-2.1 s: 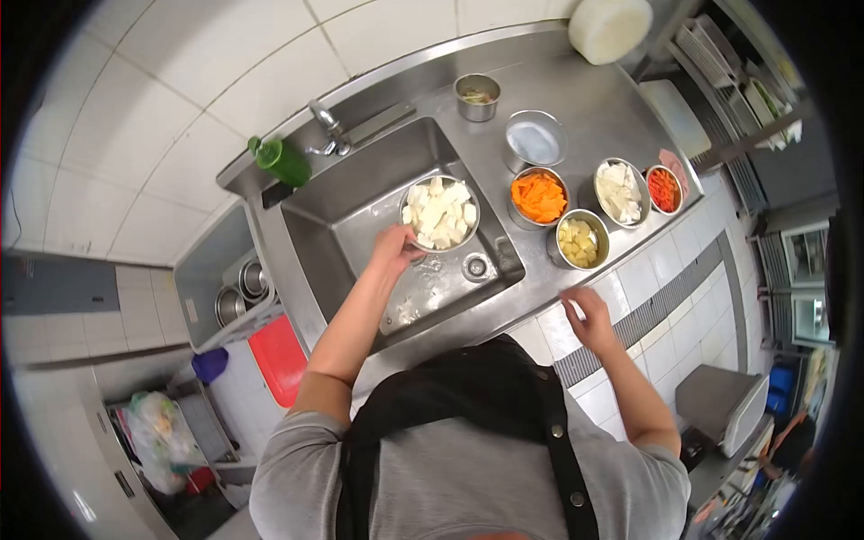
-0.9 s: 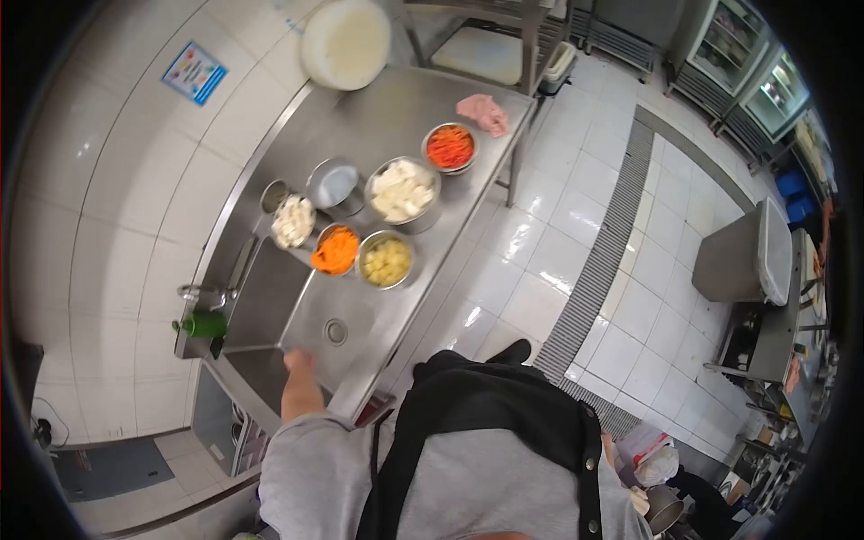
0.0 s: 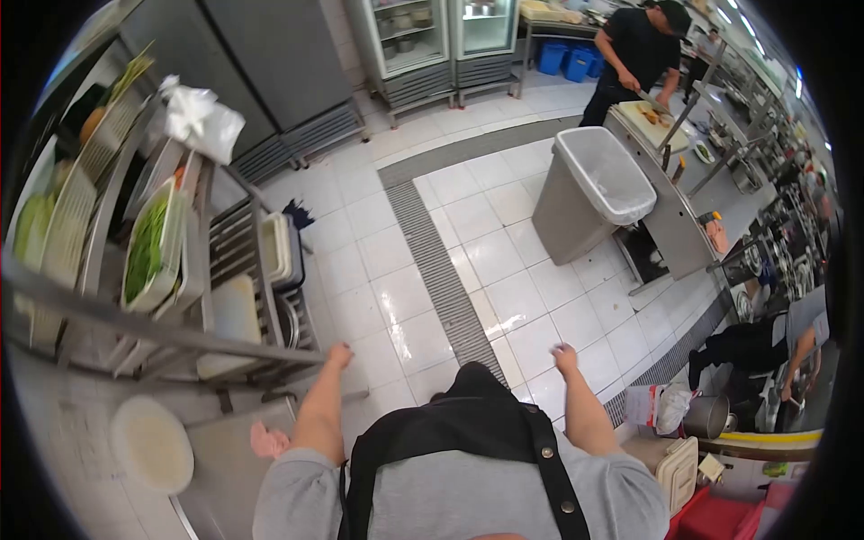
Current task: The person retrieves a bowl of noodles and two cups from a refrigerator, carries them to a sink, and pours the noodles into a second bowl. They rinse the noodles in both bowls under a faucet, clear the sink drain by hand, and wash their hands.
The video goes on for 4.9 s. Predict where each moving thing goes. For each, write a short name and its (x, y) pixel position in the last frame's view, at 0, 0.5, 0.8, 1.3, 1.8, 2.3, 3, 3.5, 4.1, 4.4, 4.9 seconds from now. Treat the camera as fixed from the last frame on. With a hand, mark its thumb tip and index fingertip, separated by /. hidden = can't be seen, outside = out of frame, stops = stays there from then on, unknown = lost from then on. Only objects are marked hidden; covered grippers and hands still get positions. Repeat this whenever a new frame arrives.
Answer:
glass refrigerator door: (485, 24) (485, 24) (485, 24) (485, 24) (485, 24) outside outside (447, 5) (430, 13) (415, 13) (415, 13)
left hand: (354, 356)/(348, 349) (391, 272)/(390, 275) (375, 223)/(374, 230) (406, 91)/(402, 95) (455, 52)/(456, 54) outside outside outside outside (499, 8)/(499, 11) (469, 32)/(468, 35)
right hand: (551, 350)/(556, 346) (535, 330)/(537, 335) (525, 153)/(527, 153) (509, 177)/(511, 181) (538, 97)/(539, 101) (524, 40)/(525, 42) (585, 69)/(585, 71) (555, 52)/(555, 54) (564, 63)/(565, 65) (556, 60)/(557, 63) (531, 57)/(531, 58)

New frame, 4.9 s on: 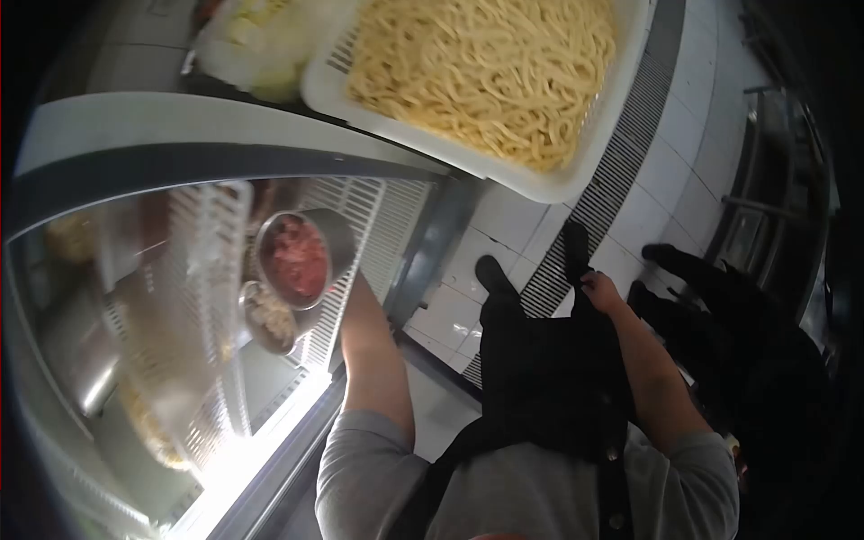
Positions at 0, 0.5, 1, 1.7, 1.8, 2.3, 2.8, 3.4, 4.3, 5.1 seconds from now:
two stacked white cups with pink contents: hidden hidden hidden hidden hidden (370, 253) (467, 316) (380, 60) (357, 71) (357, 71)
steel bowl of orange-yellow noodles: hidden hidden hidden hidden hidden hidden hidden (356, 286) (345, 297) (400, 296)
left hand: (336, 227)/(339, 220) (315, 224)/(317, 215) (318, 239)/(321, 229) (302, 286)/(304, 276) (301, 287)/(303, 277) (308, 290)/(309, 281) (334, 288)/(332, 281) (364, 303)/(370, 295) unknown
right hand: (587, 287)/(586, 279) (626, 299)/(626, 292) (539, 270)/(534, 261) (350, 239)/(360, 234) (347, 237)/(357, 231) (383, 246)/(389, 246) (499, 307)/(508, 312) (457, 57)/(446, 71) (358, 272)/(363, 254) (401, 263)/(404, 249)

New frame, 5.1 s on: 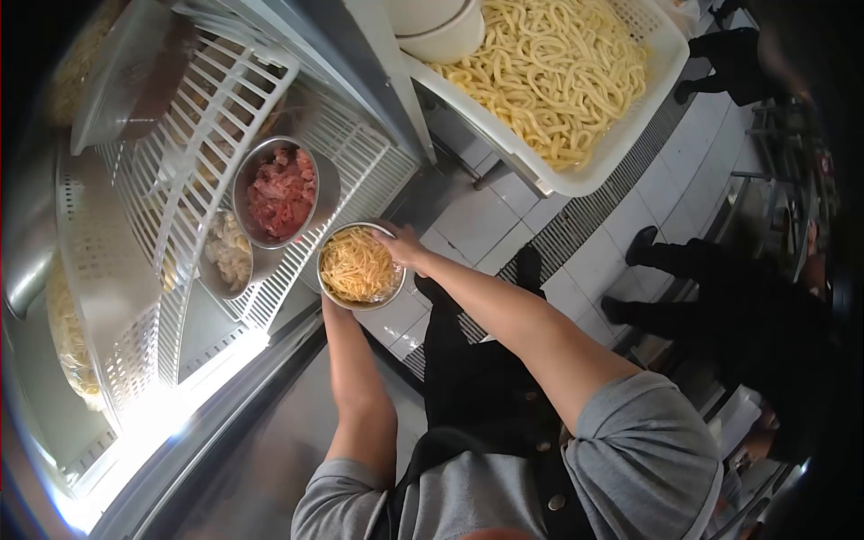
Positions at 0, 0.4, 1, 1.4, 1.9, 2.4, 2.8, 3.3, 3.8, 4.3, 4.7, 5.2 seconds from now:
glass refrigerator door: (250, 466) (250, 466) (250, 466) (250, 466) (250, 466) (250, 466) (250, 466) (274, 507) hidden hidden hidden hidden
two stacked white cups with pink contents: (436, 23) (436, 23) (436, 23) (436, 23) (436, 23) outside (444, 3) hidden (793, 334) (667, 500) outside outside
steel bowl of orange-yellow noodles: (360, 266) (368, 265) (473, 374) (563, 444) (574, 440) (587, 422) (644, 397) (728, 346) (766, 314) (747, 424) (665, 514) outside
steel bowl of pale yellow noodles: hidden hidden hidden (593, 423) (607, 461) (617, 453) (649, 442) (692, 406) (721, 377) (703, 455) (621, 525) outside
right hand: (372, 231)/(375, 220) (380, 228)/(385, 224) (497, 322)/(479, 307) (683, 457)/(603, 393) unknown

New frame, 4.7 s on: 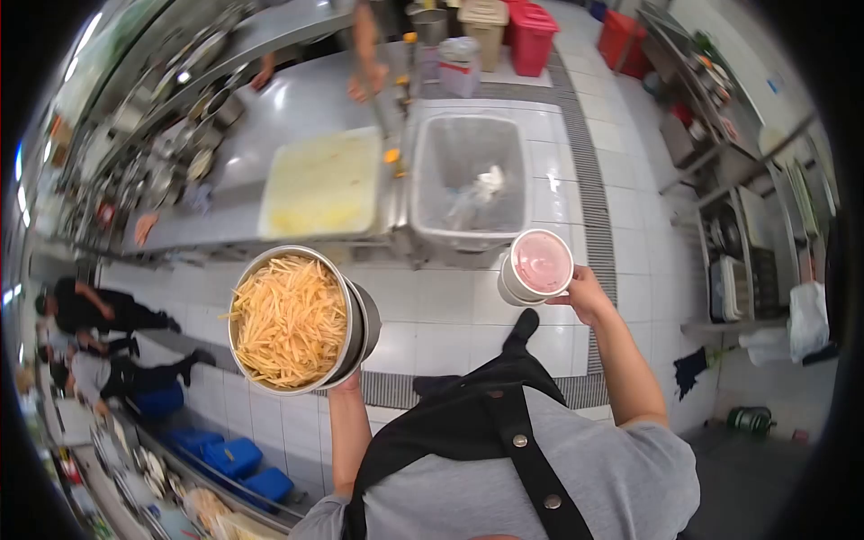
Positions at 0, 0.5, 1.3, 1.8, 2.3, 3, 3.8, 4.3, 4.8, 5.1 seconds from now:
two stacked white cups with pink contents: (537, 267) (710, 228) (740, 203) (737, 124) (733, 114) (730, 93) stops
steel bowl of orange-yellow noodles: (290, 321) (585, 135) (682, 55) (680, 43) (667, 34) (674, 17) (675, 13) (692, 17) (691, 35) (686, 36)
steel bowl of pale yellow noodles: (363, 328) (638, 173) (697, 79) (695, 60) (669, 34) hidden hidden (677, 18) (670, 17) (669, 20)
left hand: (306, 340)/(322, 316) (582, 156)/(598, 151) (678, 59)/(685, 66) (675, 44)/(682, 49) (659, 30)/(667, 35) (667, 17)/(673, 22) (670, 13)/(676, 18) (673, 18)/(678, 23) (663, 16)/(670, 23) (658, 17)/(666, 26)
right hand: (553, 274)/(546, 272) (720, 233)/(714, 232) (741, 210)/(737, 212) (741, 129)/(738, 130) (732, 115)/(731, 118) (687, 19)/(686, 21) (680, 12)/(680, 12) (694, 15)/(695, 16) (691, 32)/(691, 32) (687, 35)/(687, 36)

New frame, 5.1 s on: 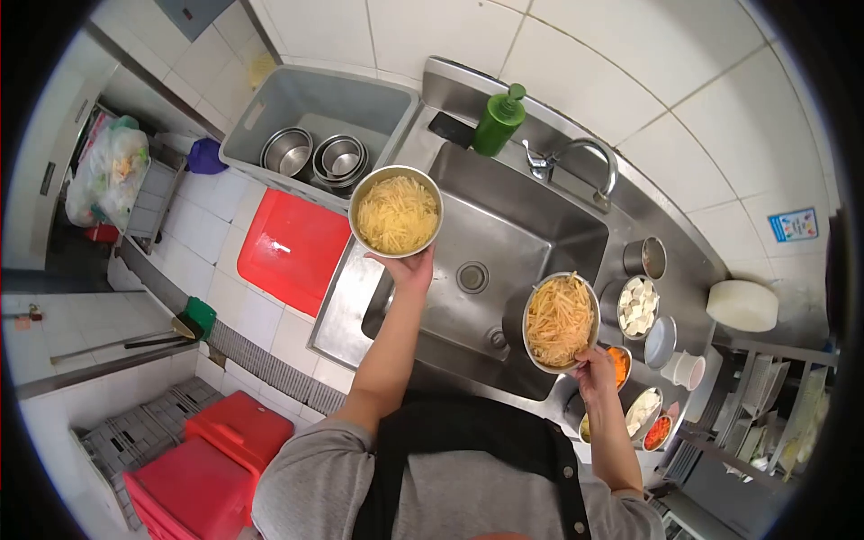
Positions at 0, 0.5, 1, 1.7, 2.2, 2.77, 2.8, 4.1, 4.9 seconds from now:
steel bowl of orange-yellow noodles: (559, 323) (552, 322) (546, 284) (550, 256) (550, 239) (559, 236) (559, 237) (538, 240) (578, 266)
left hand: (364, 251)/(397, 222) (479, 241)/(490, 246) (548, 172)/(527, 138) (527, 252)/(526, 238) (530, 246)/(525, 220) (534, 248)/(523, 217) (536, 249)/(524, 216) (515, 253)/(495, 216) (576, 300)/(597, 235)
right hand: (578, 354)/(579, 350) (568, 352)/(571, 349) (560, 317)/(563, 316) (570, 280)/(570, 278) (549, 215)/(554, 202) (552, 238)/(563, 212) (554, 239)/(566, 214) (533, 235)/(551, 209) (582, 287)/(588, 266)

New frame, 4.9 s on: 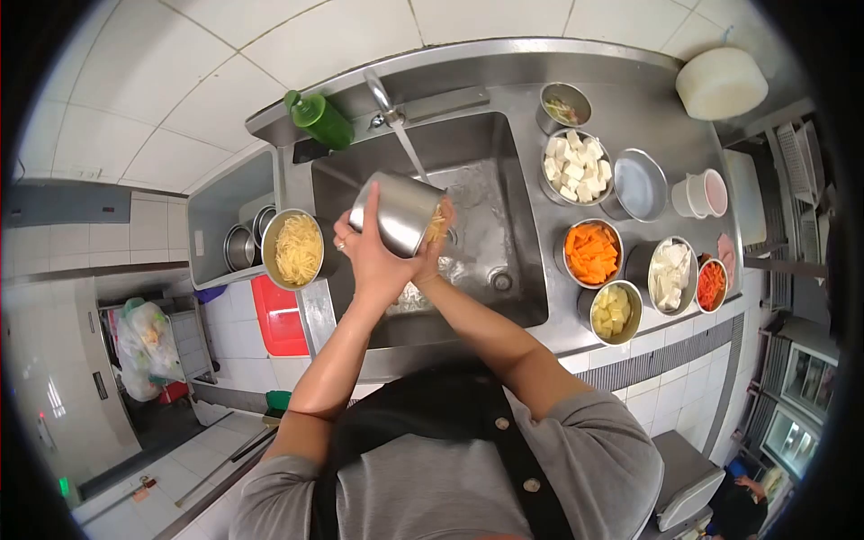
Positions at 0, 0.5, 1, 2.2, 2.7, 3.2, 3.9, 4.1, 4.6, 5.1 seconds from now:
steel bowl of orange-yellow noodles: (401, 216) (396, 205) (389, 185) (421, 165) (415, 167) (406, 166) (414, 176) (408, 178) (413, 184) (413, 187)
left hand: (421, 249)/(376, 185) (434, 245)/(384, 179) (420, 222)/(367, 159) (395, 190)/(394, 165) (393, 195)/(396, 172) (386, 195)/(383, 170) (392, 206)/(391, 185) (389, 207)/(382, 184) (392, 209)/(396, 192) (392, 214)/(390, 191)
right hand: (422, 231)/(439, 197) (414, 200)/(367, 189) (428, 188)/(408, 160) (400, 154)/(408, 148) (423, 185)/(397, 171) (399, 176)/(395, 152) (407, 189)/(393, 184) (406, 172)/(395, 166) (402, 201)/(396, 193) (396, 161)/(396, 158)

